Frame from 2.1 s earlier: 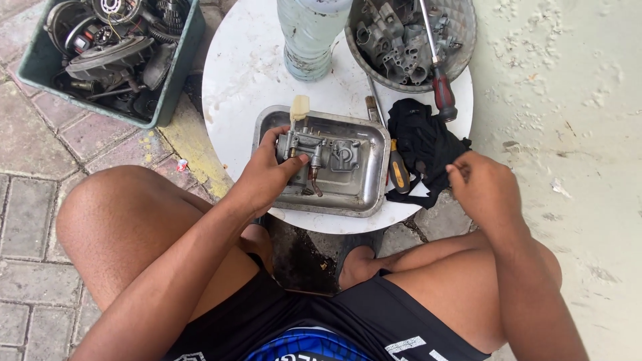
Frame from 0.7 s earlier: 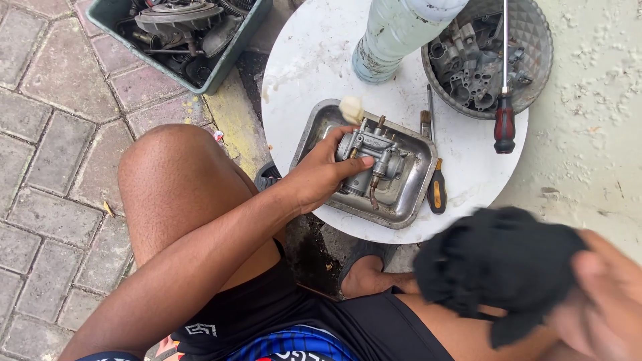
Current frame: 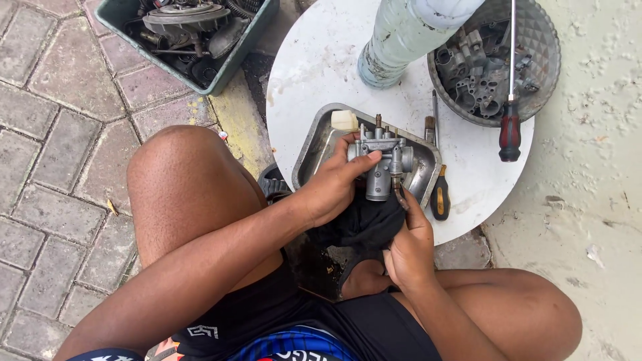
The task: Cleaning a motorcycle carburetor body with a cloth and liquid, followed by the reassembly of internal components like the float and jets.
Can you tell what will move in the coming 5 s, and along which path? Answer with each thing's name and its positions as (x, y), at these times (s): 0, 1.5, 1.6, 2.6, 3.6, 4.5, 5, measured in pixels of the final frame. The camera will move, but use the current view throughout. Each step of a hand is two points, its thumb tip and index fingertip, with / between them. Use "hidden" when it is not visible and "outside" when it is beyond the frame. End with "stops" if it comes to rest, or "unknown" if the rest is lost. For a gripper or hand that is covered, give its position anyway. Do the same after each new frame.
silver carburetor body with cream floats: (380, 158) (388, 155) (387, 155) (371, 152) (388, 171) (386, 170) (390, 182)
black cloth: (363, 223) (367, 207) (369, 207) (385, 200) (388, 210) (381, 213) (384, 224)
left hand: (378, 155)/(369, 138) (395, 169)/(369, 143) (394, 167)/(374, 140) (377, 152)/(369, 132) (391, 175)/(385, 147) (387, 168)/(386, 152) (389, 179)/(392, 165)
right hand: (389, 204)/(390, 187) (400, 187)/(402, 186) (401, 188)/(406, 189) (434, 198)/(436, 187) (422, 183)/(422, 171) (415, 187)/(421, 173) (407, 187)/(419, 184)

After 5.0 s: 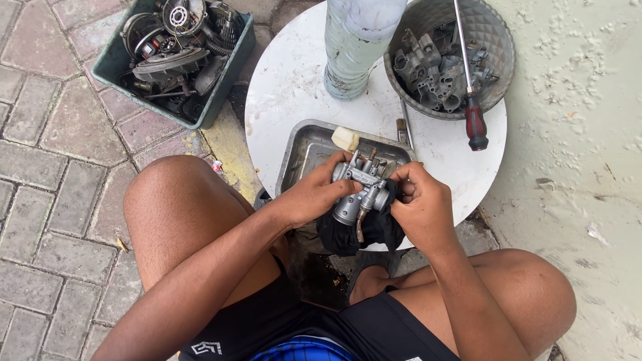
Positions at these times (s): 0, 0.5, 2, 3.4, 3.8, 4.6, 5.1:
silver carburetor body with cream floats: (360, 186) (351, 173) (352, 177) (351, 182) (358, 184) (368, 170) (358, 167)
black cloth: (363, 227) (365, 214) (374, 221) (376, 230) (368, 234) (360, 225) (388, 212)
left hand: (357, 183)/(361, 169) (343, 168)/(349, 154) (336, 183)/(350, 150) (348, 183)/(355, 165) (364, 188)/(364, 159) (366, 177)/(354, 147) (351, 182)/(351, 154)
right hand: (380, 188)/(390, 184) (400, 184)/(388, 170) (397, 199)/(391, 189) (399, 196)/(393, 188) (396, 193)/(390, 182) (397, 190)/(400, 179) (440, 178)/(433, 173)

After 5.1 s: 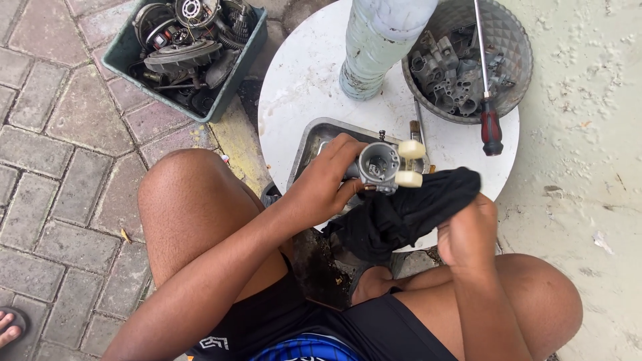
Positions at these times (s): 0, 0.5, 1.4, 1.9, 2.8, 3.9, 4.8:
silver carburetor body with cream floats: (377, 165) (378, 191) (378, 177) (378, 172) (364, 183) (368, 180) (372, 189)
black cloth: (401, 213) (396, 209) (401, 221) (396, 215) (384, 220) (533, 258) (405, 199)
left hand: (369, 181)/(371, 152) (363, 198)/(372, 175) (360, 185)/(368, 159) (373, 183)/(366, 160) (370, 195)/(368, 172) (361, 194)/(365, 162) (371, 203)/(375, 170)
right hand: (456, 180)/(448, 175) (400, 204)/(412, 175) (440, 190)/(448, 176) (413, 192)/(430, 168) (385, 215)/(387, 197) (557, 193)/(536, 190) (396, 209)/(395, 174)

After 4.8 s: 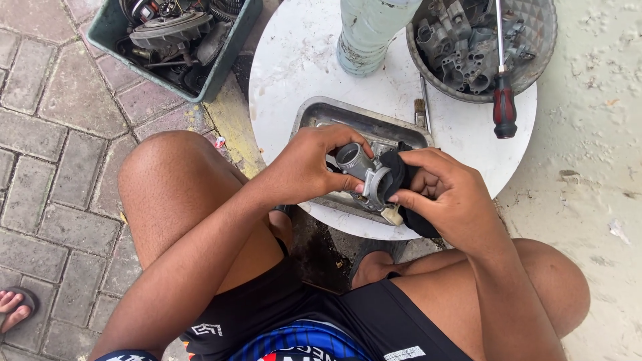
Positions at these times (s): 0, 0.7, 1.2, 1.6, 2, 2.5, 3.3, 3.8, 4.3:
silver carburetor body with cream floats: (367, 174) (365, 173) (360, 179) (365, 176) (366, 176) (368, 169) (361, 176) (368, 183) (371, 160)
black cloth: (403, 186) (429, 191) (396, 193) (394, 195) (396, 195) (396, 207) (403, 182) (401, 195) (389, 215)
left hand: (366, 190)/(371, 154) (359, 184)/(362, 148) (362, 196)/(367, 160) (365, 194)/(366, 159) (366, 193)/(368, 157) (364, 178)/(361, 136) (360, 183)/(371, 144) (365, 190)/(375, 152) (357, 173)/(352, 135)
right hand: (393, 196)/(393, 158) (436, 168)/(419, 156) (388, 194)/(380, 160) (390, 180)/(379, 170) (390, 178)/(386, 169) (400, 171)/(392, 162) (388, 171)/(390, 172) (389, 174)/(398, 180) (411, 185)/(416, 183)

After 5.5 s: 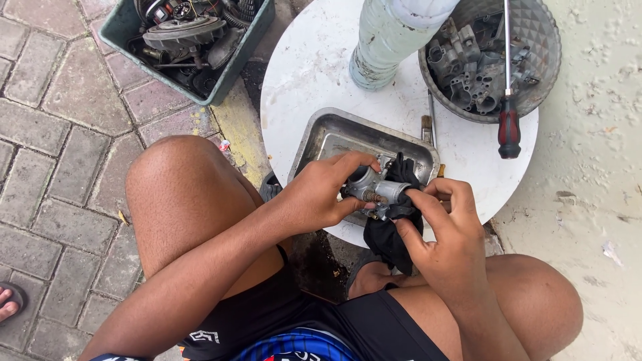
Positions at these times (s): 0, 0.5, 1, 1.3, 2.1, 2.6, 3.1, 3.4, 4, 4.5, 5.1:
silver carburetor body with cream floats: (377, 189) (379, 190) (375, 180) (376, 184) (381, 188) (385, 192) (383, 203) (381, 201) (428, 197) (543, 218) (456, 211)
black cloth: (391, 226) (387, 225) (388, 216) (389, 217) (389, 218) (431, 207) (396, 221) (390, 222) (422, 242) (414, 275) (347, 243)
left hand: (371, 204)/(375, 169) (362, 197)/(381, 161) (361, 195)/(376, 155) (364, 197)/(380, 158) (371, 202)/(385, 165) (376, 200)/(389, 162) (368, 209)/(395, 179) (367, 208)/(392, 174) (343, 189)/(365, 176) (387, 268)/(417, 267) (365, 209)/(378, 207)
right hand: (402, 212)/(407, 189) (401, 213)/(405, 209) (397, 207)/(402, 198) (394, 211)/(399, 204) (398, 218)/(404, 210) (455, 215)/(446, 196) (409, 220)/(409, 196) (414, 208)/(414, 198) (475, 227)/(466, 192) (580, 225)/(553, 183) (460, 216)/(471, 180)

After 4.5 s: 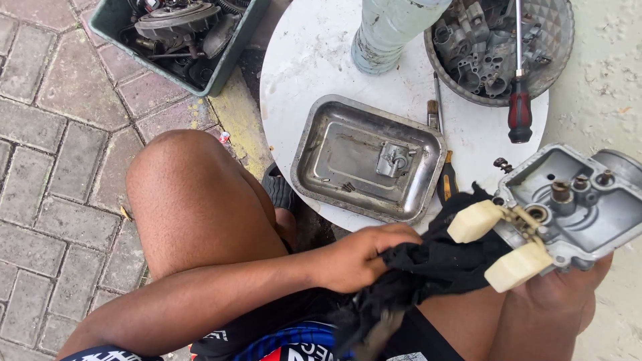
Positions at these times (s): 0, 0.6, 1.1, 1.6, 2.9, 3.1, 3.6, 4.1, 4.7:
silver carburetor body with cream floats: (562, 206) (469, 200) (457, 241) (484, 212) (401, 216) (402, 214) (392, 233) (390, 201) (399, 192)
black cloth: (426, 266) (356, 235) (363, 232) (383, 242) (430, 240) (431, 242) (470, 207) (442, 278) (386, 246)
left hand: (398, 260)/(429, 258) (375, 200)/(388, 198) (362, 189)/(373, 202) (390, 214)/(398, 195) (392, 258)/(399, 173) (389, 255)/(404, 172) (372, 255)/(396, 197) (378, 241)/(383, 165) (389, 231)/(389, 162)
right hand: (603, 213)/(574, 169) (474, 205)/(485, 168) (461, 221)/(440, 196) (462, 208)/(451, 189) (430, 230)/(443, 207) (458, 224)/(446, 200) (529, 209)/(519, 189) (450, 288)/(439, 261) (400, 242)/(405, 220)

